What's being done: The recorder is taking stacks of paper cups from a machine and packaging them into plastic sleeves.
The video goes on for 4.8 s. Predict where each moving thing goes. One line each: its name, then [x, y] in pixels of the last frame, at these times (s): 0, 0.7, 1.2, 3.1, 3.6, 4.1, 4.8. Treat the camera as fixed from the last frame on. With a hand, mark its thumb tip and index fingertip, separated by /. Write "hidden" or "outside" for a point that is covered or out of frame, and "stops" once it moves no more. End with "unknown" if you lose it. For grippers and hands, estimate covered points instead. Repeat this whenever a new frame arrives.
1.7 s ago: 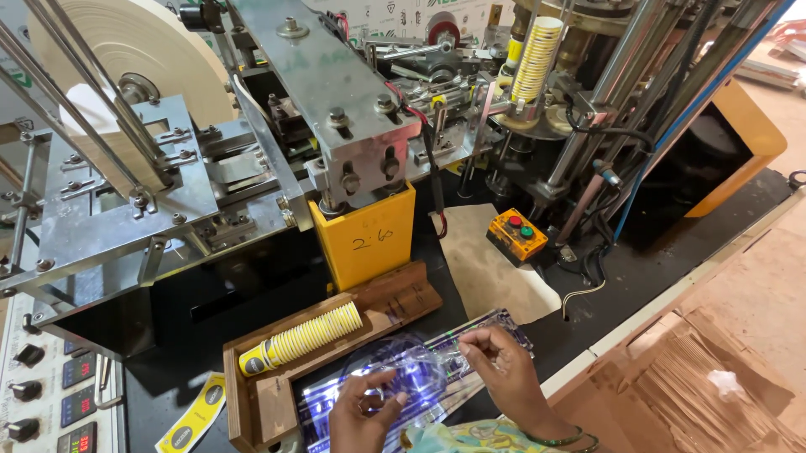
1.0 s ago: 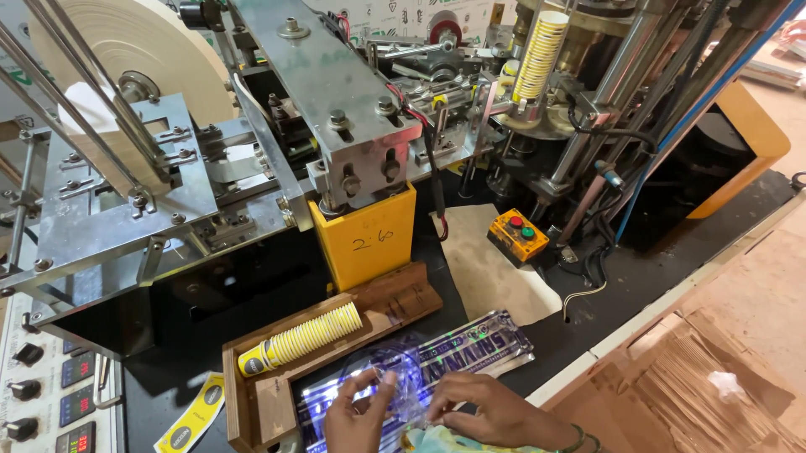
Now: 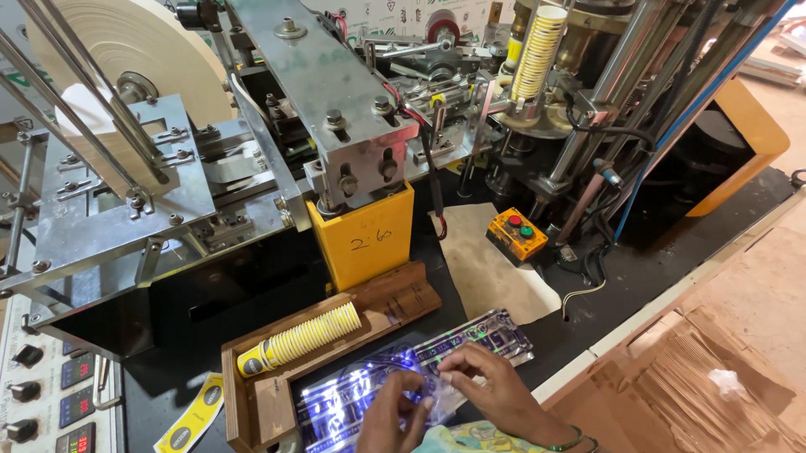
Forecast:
clear plastic sleeve with purple print: [422, 381] [408, 383] [406, 378] hidden hidden hidden [400, 383]
stack of yellow paper cups: [538, 54] [538, 54] [538, 54] [546, 25] outside [598, 44] [393, 306]
left hand: [427, 402]/[420, 379] [409, 394]/[383, 351] [401, 391]/[397, 385] unknown
right hand: [447, 376]/[443, 371] [446, 377]/[441, 370] [439, 391]/[437, 379] [514, 54]/[571, 32] outside [564, 85]/[594, 56] [453, 305]/[450, 296]

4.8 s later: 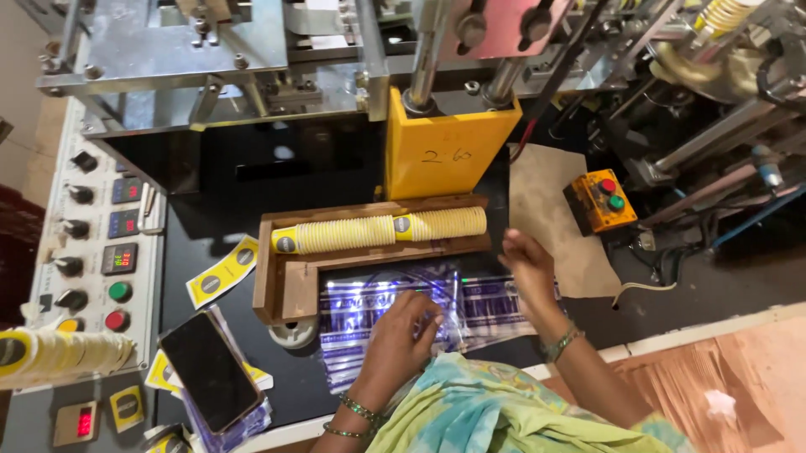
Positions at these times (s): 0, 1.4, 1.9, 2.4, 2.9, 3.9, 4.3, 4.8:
clear plastic sleeve with purple print: [431, 308] [454, 278] [458, 280] [458, 281] [414, 283] [410, 266] [386, 228] [393, 190]
long stack of yellow paper cups: [334, 234] [360, 222] [362, 225] [362, 224] [358, 224] [472, 300] [461, 283] [470, 291]
short stack of yellow paper cups: hidden [477, 209] [460, 212] [460, 215] [506, 222] [533, 217] stops
left hand: [442, 321]/[438, 315] [433, 259]/[430, 259] [433, 265]/[441, 248] [430, 267]/[439, 252] [382, 270]/[381, 260] [403, 243]/[406, 243] [391, 173]/[381, 169] [380, 128]/[371, 126]
right hand: [504, 247]/[503, 236] [485, 219]/[495, 196] [459, 215]/[474, 197] [457, 228]/[472, 196] [507, 232]/[509, 194] [439, 237]/[434, 188] [445, 251]/[422, 165] [443, 249]/[427, 190]

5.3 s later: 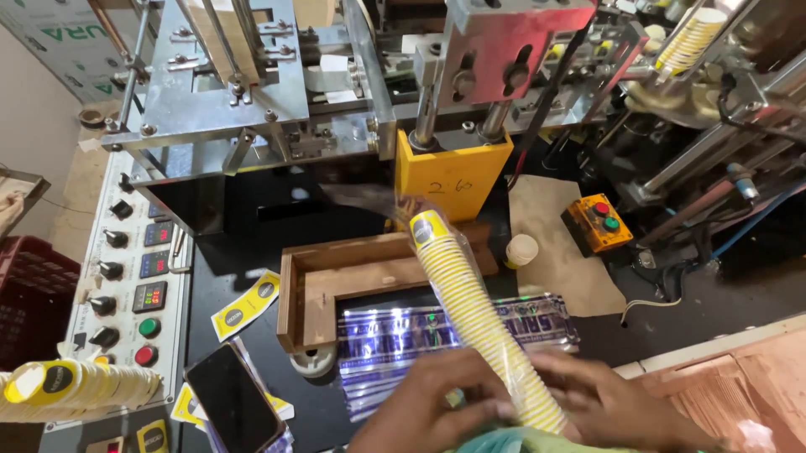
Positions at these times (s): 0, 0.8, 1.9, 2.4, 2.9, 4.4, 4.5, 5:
clear plastic sleeve with purple print: [463, 296] [538, 351] [535, 339] [656, 300] [489, 318] [526, 294] [509, 310] [355, 314]
long stack of yellow paper cups: [485, 321] [510, 341] [521, 312] [668, 298] [511, 308] [528, 297] [510, 314] [357, 319]
short stack of yellow paper cups: [520, 252] [520, 252] [520, 252] [520, 252] [520, 252] [520, 252] [520, 252] [477, 241]
left hand: [503, 408]/[503, 394] [525, 380]/[523, 275] [515, 337]/[514, 314] [447, 295]/[457, 286] [513, 316]/[510, 301] [514, 334]/[493, 276] [497, 368]/[468, 309] [393, 337]/[368, 328]
right hand: [547, 413]/[514, 354] [529, 336]/[510, 346] [580, 312]/[560, 291] [484, 336]/[480, 318] [531, 305]/[525, 302] [552, 219]/[542, 219] [556, 212]/[545, 215] [489, 256]/[480, 246]

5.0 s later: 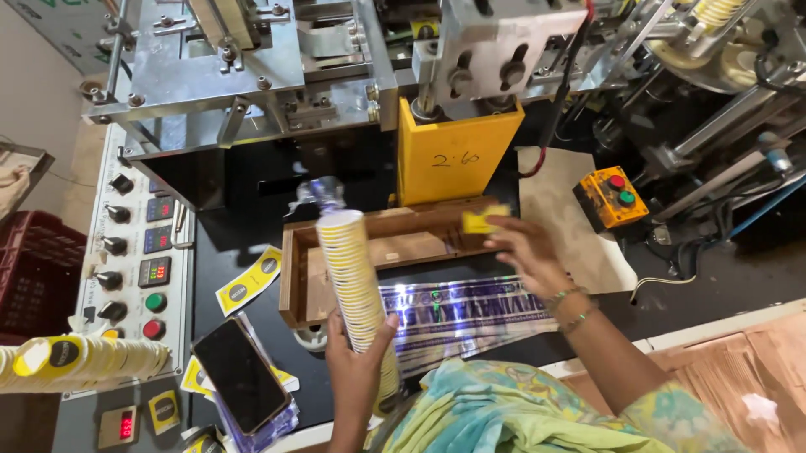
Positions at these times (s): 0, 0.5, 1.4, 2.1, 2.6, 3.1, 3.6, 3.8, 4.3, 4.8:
clear plastic sleeve with purple print: [355, 296] [280, 345] outside outside hidden hidden hidden hidden hidden hidden
long stack of yellow paper cups: [358, 302] [287, 351] outside outside hidden hidden hidden hidden hidden hidden
short stack of yellow paper cups: [484, 220] [331, 252] stops
left hand: [394, 320]/[369, 310] [322, 339]/[297, 332] outside outside outside outside outside outside outside [352, 443]/[348, 436]
right hand: [496, 235]/[487, 224] [470, 296]/[461, 292] [483, 297]/[479, 298] [491, 290]/[482, 290] [472, 295]/[479, 287] [472, 291]/[479, 285] [474, 286]/[479, 283] [471, 285]/[476, 282] [469, 286]/[476, 285] [459, 310]/[470, 303]

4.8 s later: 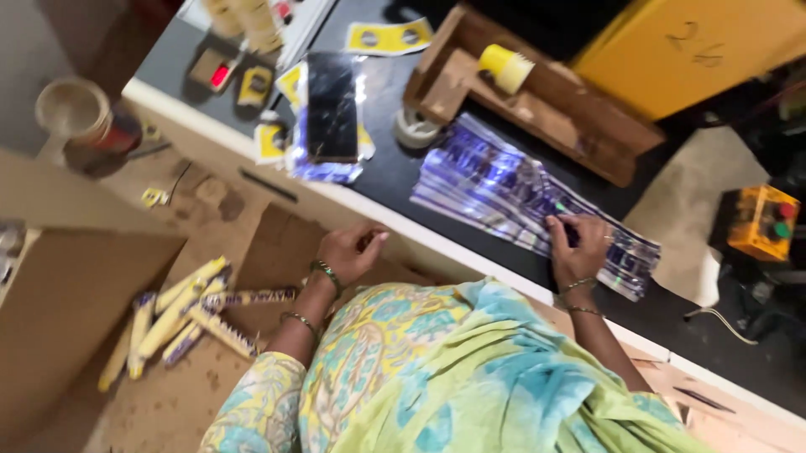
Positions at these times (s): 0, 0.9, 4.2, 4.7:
clear plastic sleeve with purple print: hidden [560, 214] [587, 208] [596, 237]
left hand: [384, 241]/[382, 235] [519, 179]/[538, 169] [525, 192]/[513, 182] [554, 205]/[552, 189]
right hand: [551, 220]/[565, 222] [577, 236]/[600, 223] [728, 256]/[738, 247] [639, 275]/[651, 219]

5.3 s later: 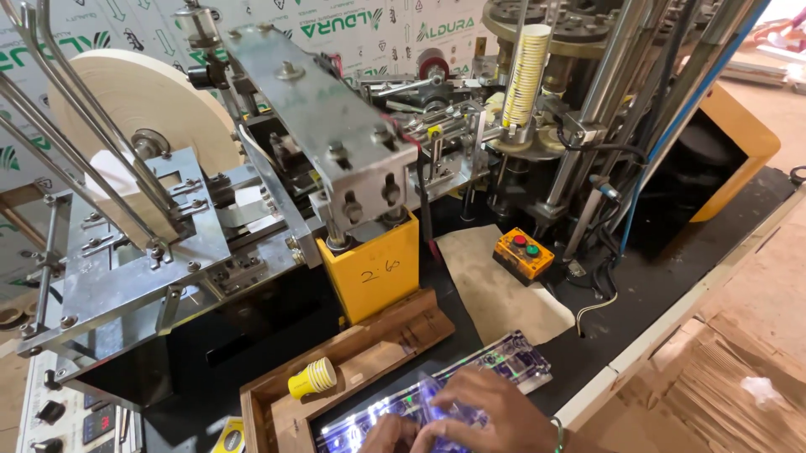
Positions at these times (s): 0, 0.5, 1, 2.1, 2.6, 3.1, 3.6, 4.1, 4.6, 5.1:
clear plastic sleeve with purple print: [441, 409] [439, 421] [434, 417] hidden hidden hidden [403, 432] [398, 438] stops
stack of yellow paper cups: [525, 76] [525, 76] [525, 76] [508, 60] outside [518, 51] [387, 340] [330, 369] stops
left hand: [434, 421]/[413, 434] [436, 413]/[427, 392] [421, 386]/[417, 386] unknown
right hand: [443, 420]/[438, 400] [458, 409]/[466, 410] [452, 448]/[458, 440] [488, 96]/[535, 64] outside [504, 80]/[511, 57] [393, 367]/[389, 365] [446, 375]/[443, 368] [461, 382]/[456, 366] [460, 381]/[456, 363]

